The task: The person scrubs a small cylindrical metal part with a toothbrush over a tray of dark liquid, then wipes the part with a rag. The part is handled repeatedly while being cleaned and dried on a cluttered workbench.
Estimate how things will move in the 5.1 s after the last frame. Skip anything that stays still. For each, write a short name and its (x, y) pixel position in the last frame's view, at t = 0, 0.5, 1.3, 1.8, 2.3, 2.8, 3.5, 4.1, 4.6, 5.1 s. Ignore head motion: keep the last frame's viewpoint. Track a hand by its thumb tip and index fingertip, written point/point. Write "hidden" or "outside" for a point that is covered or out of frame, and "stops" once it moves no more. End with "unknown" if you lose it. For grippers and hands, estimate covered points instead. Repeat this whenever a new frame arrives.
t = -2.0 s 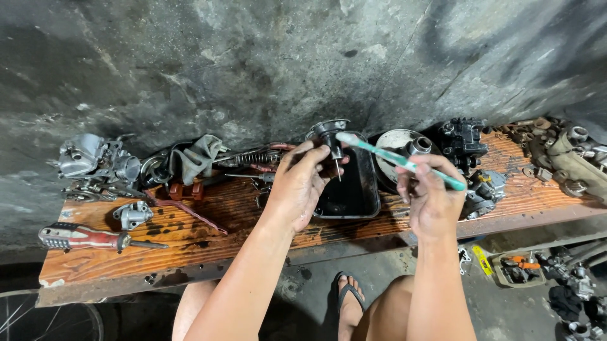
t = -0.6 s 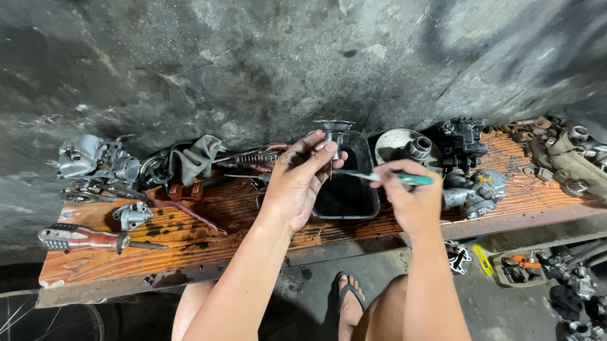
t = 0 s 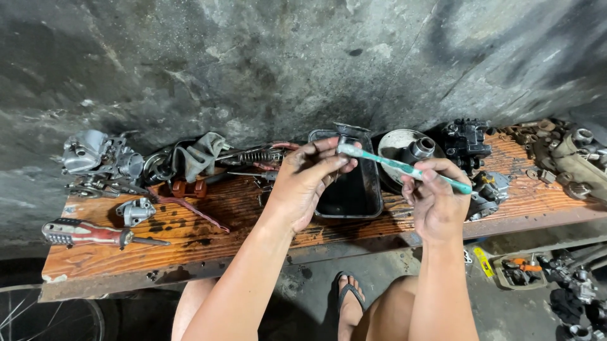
cylindrical metal carburetor slide with needle and diaphragm: (348, 139) (348, 143) (351, 140) (342, 134) (336, 133) (321, 146) (318, 144) (318, 141) (317, 137) (322, 136)
green and white toothbrush: (405, 168) (411, 168) (406, 164) (415, 170) (398, 171) (398, 165) (390, 173) (377, 175) (365, 177) (381, 170)
left hand: (350, 158)/(345, 141) (353, 166)/(336, 144) (355, 163)/(337, 136) (344, 152)/(332, 133) (339, 150)/(332, 143) (345, 151)/(318, 134) (342, 149)/(319, 132) (329, 138)/(320, 135) (315, 132)/(318, 135) (334, 143)/(323, 124)
right hand: (424, 171)/(417, 167) (433, 171)/(426, 167) (424, 170)/(418, 167) (428, 163)/(421, 165) (404, 164)/(395, 164) (416, 166)/(415, 175) (402, 174)/(406, 184) (384, 178)/(390, 185) (372, 181)/(378, 188) (391, 173)/(394, 179)

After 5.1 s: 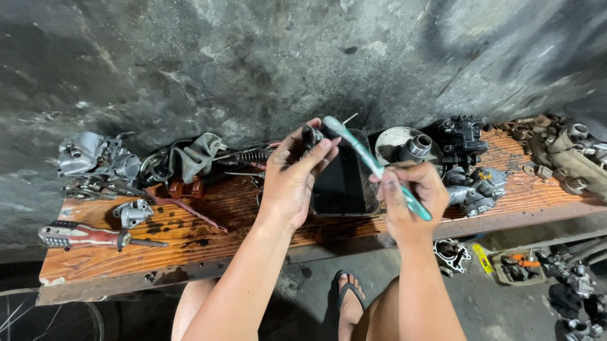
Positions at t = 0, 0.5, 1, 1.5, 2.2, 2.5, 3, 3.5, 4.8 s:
cylindrical metal carburetor slide with needle and diaphragm: (319, 135) (311, 132) (309, 135) (311, 135) (320, 138) (322, 145) (323, 144) (322, 147) (325, 149)
green and white toothbrush: (377, 169) (381, 172) (371, 177) (397, 181) (374, 174) (374, 167) (390, 163) (377, 175) (392, 172)
left hand: (331, 142)/(320, 123) (318, 143)/(301, 118) (320, 141)/(305, 129) (321, 144)/(308, 126) (331, 151)/(316, 128) (337, 149)/(321, 131) (325, 136)/(321, 132) (312, 134)/(315, 135) (325, 154)/(324, 126)
right hand: (388, 172)/(391, 178) (385, 166)/(384, 173) (369, 172)/(372, 177) (401, 175)/(405, 179) (385, 178)/(387, 181) (380, 172)/(384, 177) (403, 170)/(405, 174) (390, 178)/(394, 183) (397, 168)/(401, 176)

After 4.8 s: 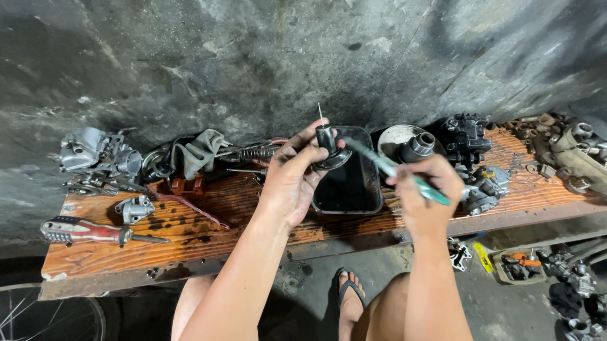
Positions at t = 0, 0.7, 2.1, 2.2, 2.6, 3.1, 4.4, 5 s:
cylindrical metal carburetor slide with needle and diaphragm: (327, 147) (332, 142) (341, 159) (340, 159) (341, 151) (340, 143) (345, 148) (342, 130)
green and white toothbrush: (395, 170) (413, 166) (406, 157) (404, 164) (411, 167) (409, 174) (395, 169) (412, 176)
left hand: (327, 151)/(326, 124) (334, 141)/(332, 123) (347, 160)/(343, 133) (345, 160)/(341, 133) (346, 158)/(336, 132) (342, 154)/(327, 134) (342, 160)/(336, 143) (332, 137)/(325, 140)
right hand: (400, 166)/(403, 174) (431, 167)/(424, 163) (419, 164)/(418, 164) (418, 167)/(419, 167) (428, 168)/(425, 167) (423, 172)/(420, 172) (402, 170)/(405, 173) (431, 179)/(430, 178)

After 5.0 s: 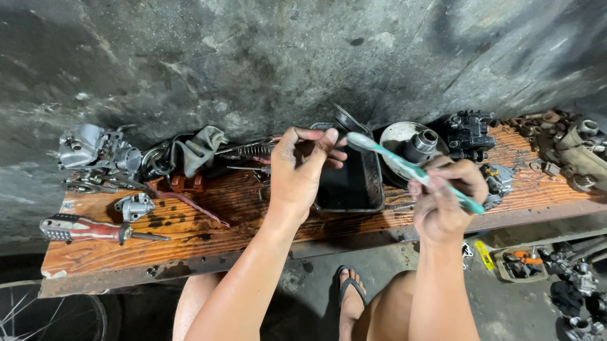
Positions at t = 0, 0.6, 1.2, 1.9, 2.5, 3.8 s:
cylindrical metal carburetor slide with needle and diaphragm: (345, 126) (348, 126) (334, 117) (331, 118) (342, 122) (348, 126)
green and white toothbrush: (415, 172) (403, 161) (389, 173) (413, 165) (395, 165) (399, 158)
left hand: (335, 133)/(327, 136) (334, 136)/(338, 131) (325, 130)/(335, 124) (321, 130)/(334, 131) (329, 136)/(337, 128) (343, 150)/(337, 125)
right hand: (434, 176)/(434, 175) (415, 171)/(418, 172) (383, 170)/(382, 168) (425, 168)/(420, 163) (406, 170)/(404, 165) (412, 167)/(409, 159)

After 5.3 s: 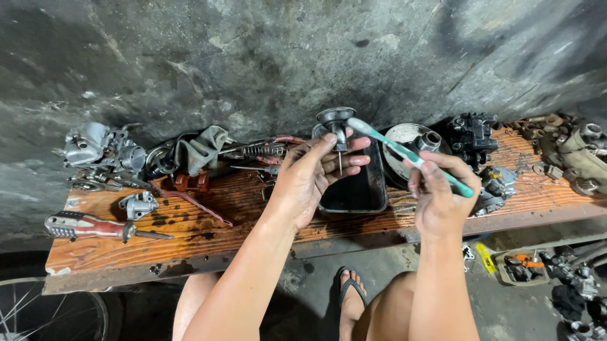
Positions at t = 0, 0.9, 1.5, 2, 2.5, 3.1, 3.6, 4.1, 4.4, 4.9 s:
cylindrical metal carburetor slide with needle and diaphragm: (337, 126) (334, 127) (347, 137) (339, 136) (336, 132) (283, 117) (237, 133) (243, 142) (229, 153) (225, 144)
green and white toothbrush: (410, 156) (410, 166) (432, 164) (408, 151) (383, 147) (349, 144) (399, 165) stops
gray rag: (203, 149) (203, 149) (203, 149) (203, 149) (203, 149) (203, 149) (280, 135) (277, 124) (239, 141) (241, 164)
left hand: (334, 136)/(352, 132) (331, 138)/(347, 127) (347, 151)/(336, 124) (345, 154)/(330, 128) (337, 152)/(319, 115) (290, 144)/(273, 124) (250, 153)/(230, 132) (244, 161)/(225, 135) (236, 159)/(232, 134) (226, 160)/(228, 141)
right hand: (425, 163)/(422, 152) (424, 171)/(419, 166) (451, 158)/(439, 159) (400, 146)/(422, 141) (403, 147)/(422, 127) (366, 145)/(364, 138) (287, 146)/(280, 136) (297, 103)/(294, 98) (245, 147)/(243, 136) (242, 174)/(237, 168)

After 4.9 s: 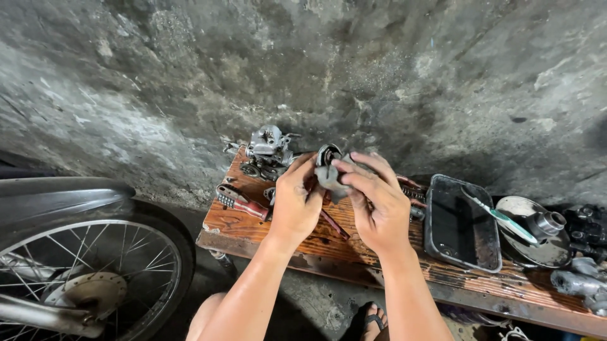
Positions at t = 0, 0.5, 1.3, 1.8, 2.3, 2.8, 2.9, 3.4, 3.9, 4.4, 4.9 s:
cylindrical metal carburetor slide with needle and diaphragm: (328, 158) (343, 172) (341, 176) (331, 176) (334, 177) (326, 176) (325, 176) (326, 178) (334, 180) stops
gray rag: (340, 177) (361, 167) (359, 174) (360, 182) (355, 189) (363, 194) (362, 192) (342, 200) stops
left hand: (325, 171)/(331, 156) (328, 183)/(332, 157) (355, 191)/(336, 161) (337, 172)/(333, 161) (345, 181)/(327, 176) (330, 172)/(318, 169) (328, 170)/(316, 167) (333, 172)/(321, 172) (345, 178)/(334, 166) (345, 183)/(333, 175) (323, 167)/(330, 175)
right hand: (344, 185)/(337, 179) (350, 164)/(353, 153) (358, 161)/(358, 158) (363, 156)/(358, 153) (355, 160)/(346, 171) (362, 160)/(374, 169) (361, 164)/(374, 166) (340, 177)/(345, 166) (353, 164)/(352, 154) (353, 167)/(358, 154) (357, 164)/(360, 155)

